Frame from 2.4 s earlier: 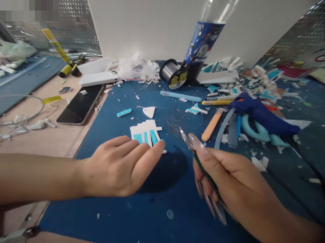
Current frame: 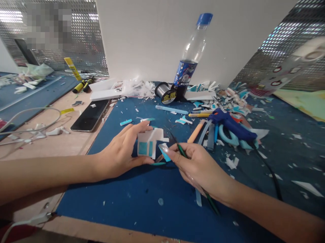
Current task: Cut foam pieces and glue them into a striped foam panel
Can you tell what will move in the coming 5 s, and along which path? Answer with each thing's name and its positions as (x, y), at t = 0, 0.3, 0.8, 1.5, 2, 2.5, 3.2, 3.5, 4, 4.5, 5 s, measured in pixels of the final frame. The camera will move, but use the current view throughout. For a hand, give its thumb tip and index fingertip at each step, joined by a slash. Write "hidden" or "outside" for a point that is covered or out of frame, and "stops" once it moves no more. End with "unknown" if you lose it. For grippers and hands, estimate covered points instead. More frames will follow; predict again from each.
green craft knife: (187, 161) (188, 157) (184, 147) (195, 128) (189, 137) (181, 147) (180, 147) (181, 149) (182, 151) (182, 148) (181, 151)
white and blue striped foam panel: (149, 144) (151, 149) (150, 151) (149, 154) stops
blue foam strip with white edge: (165, 153) (167, 154) (165, 149) (158, 137) (158, 134) (160, 137) (161, 141) (160, 140) (160, 142) stops
left hand: (154, 160)/(152, 123) (158, 173)/(158, 130) (168, 152)/(169, 137) (160, 144)/(165, 126) (161, 145)/(164, 124) (161, 148)/(166, 127) (163, 151)/(168, 135) (162, 148)/(168, 132) (162, 151)/(170, 134) (162, 149)/(167, 136) (161, 151)/(170, 133)
right hand: (162, 146)/(168, 159) (166, 145)/(167, 158) (163, 142)/(166, 158) (185, 127)/(188, 129) (184, 129)/(178, 135) (174, 138)/(174, 153) (174, 138)/(175, 157) (173, 138)/(177, 159) (172, 140)/(174, 159) (174, 138)/(178, 157) (172, 140)/(177, 162)

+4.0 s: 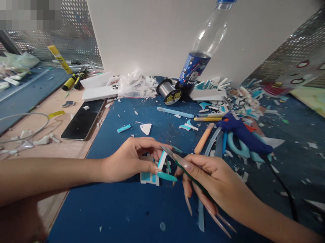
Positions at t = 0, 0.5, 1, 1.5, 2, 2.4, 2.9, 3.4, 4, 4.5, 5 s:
green craft knife: (187, 173) (187, 170) (186, 173) (185, 174) (182, 177) (179, 178) (176, 182) (186, 169) (185, 174) (179, 177) (181, 166)
left hand: (164, 174)/(173, 150) (165, 171)/(170, 153) (163, 172)/(173, 149) (163, 171)/(173, 147) (164, 170)/(173, 147) (164, 169)/(173, 149) (163, 173)/(172, 151) (165, 173)/(167, 158) (165, 174)/(164, 166) (164, 174)/(174, 154) (164, 165)/(168, 147)
right hand: (176, 160)/(177, 179) (179, 159)/(182, 179) (176, 160)/(180, 184) (175, 162)/(181, 185) (175, 165)/(182, 192) (172, 166)/(180, 194) (170, 172)/(175, 198) (177, 156)/(180, 174) (174, 158)/(184, 184) (171, 166)/(181, 192) (171, 168)/(172, 175)

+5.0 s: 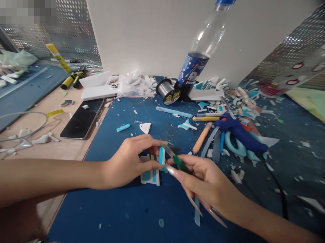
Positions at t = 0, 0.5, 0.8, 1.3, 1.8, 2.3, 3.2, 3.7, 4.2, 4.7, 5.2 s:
green craft knife: (180, 164) (185, 155) (185, 155) (191, 154) (184, 152) (185, 153) (182, 154) stops
blue foam strip with white edge: (162, 156) (161, 156) (159, 152) (158, 159) (127, 134) (136, 141) stops
small blue foam strip: (123, 128) (123, 128) (123, 128) (123, 128) (123, 128) (123, 128) (125, 129) (126, 133) (127, 137) (128, 135) (122, 140)
left hand: (162, 164)/(167, 146) (159, 161)/(167, 145) (158, 158)/(164, 143) (156, 164)/(161, 145) (126, 140)/(134, 128) (120, 132)/(121, 116) (126, 132)/(118, 137) (141, 146)/(127, 142) (129, 130)/(125, 135) (132, 140)/(124, 127) (129, 150)/(125, 136)
right hand: (170, 166)/(170, 172) (175, 156)/(181, 170) (176, 158)/(175, 157) (182, 153)/(172, 150) (179, 152)/(176, 160) (177, 154)/(181, 165) (174, 155)/(177, 168) (176, 157)/(182, 170) (175, 158)/(175, 167) stops

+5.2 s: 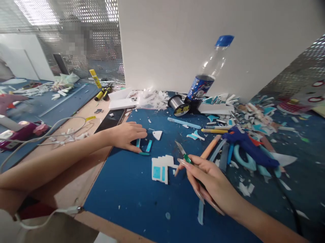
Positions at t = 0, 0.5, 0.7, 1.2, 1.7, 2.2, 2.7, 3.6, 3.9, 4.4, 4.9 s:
green craft knife: (187, 159) (167, 147) (152, 144) (151, 139) (162, 138) (185, 160) (194, 148) (196, 152) (197, 153) hidden hidden
small blue foam strip: (138, 143) (141, 150) (140, 150) (141, 144) (145, 141) (144, 145) stops
left hand: (143, 152)/(140, 141) (148, 168)/(137, 145) (148, 167)/(134, 144) (149, 160)/(137, 139) (150, 150)/(143, 141) (147, 155)/(142, 140) (145, 133)/(142, 133) (145, 129)/(142, 124) (159, 201)/(164, 152) (158, 183)/(164, 152) (158, 189)/(163, 153)
right hand: (181, 158)/(181, 169) (164, 144)/(164, 162) (145, 144)/(149, 158) (139, 141)/(146, 154) (148, 136)/(157, 148) (170, 142)/(178, 156) (180, 145)/(192, 162) unknown

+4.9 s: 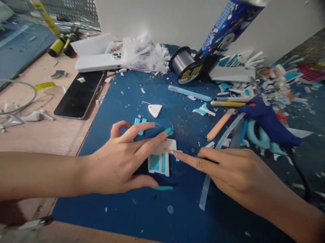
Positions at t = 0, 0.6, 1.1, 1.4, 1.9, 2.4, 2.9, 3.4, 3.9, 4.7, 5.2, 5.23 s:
left hand: (160, 183)/(166, 135) (158, 174)/(167, 139) (159, 174)/(167, 139) (159, 174)/(165, 138) (158, 173)/(166, 139) (158, 173)/(166, 139) (159, 172)/(166, 139) (159, 172)/(165, 139) (157, 172)/(164, 139) (157, 165)/(166, 135) stops
right hand: (207, 158)/(175, 152) (206, 161)/(174, 152) (205, 162)/(175, 152) (204, 165)/(175, 153) (205, 162)/(173, 151) (209, 161)/(174, 151) (208, 160)/(173, 152) (195, 158)/(175, 145) (195, 155)/(174, 143) (199, 150)/(179, 137) (204, 149)/(184, 132) (204, 150)/(184, 133)

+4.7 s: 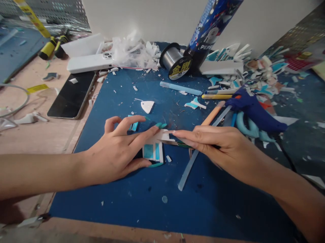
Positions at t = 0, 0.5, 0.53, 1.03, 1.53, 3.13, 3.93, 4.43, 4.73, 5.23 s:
green craft knife: (182, 144) (184, 146) (184, 146) (186, 148) (186, 148) (180, 154) (177, 153) stops
left hand: (151, 158)/(158, 129) (151, 160)/(157, 128) (151, 160)/(157, 128) (152, 161)/(156, 130) (151, 159)/(157, 129) (149, 157)/(161, 134) (151, 163)/(163, 141) stops
right hand: (189, 141)/(170, 129) (193, 139)/(173, 124) (192, 140)/(174, 125) (197, 139)/(175, 127) (194, 140)/(176, 134) (208, 154)/(177, 148) (209, 155)/(177, 146) (208, 157)/(178, 146) (208, 154)/(177, 147) (204, 152)/(175, 146)

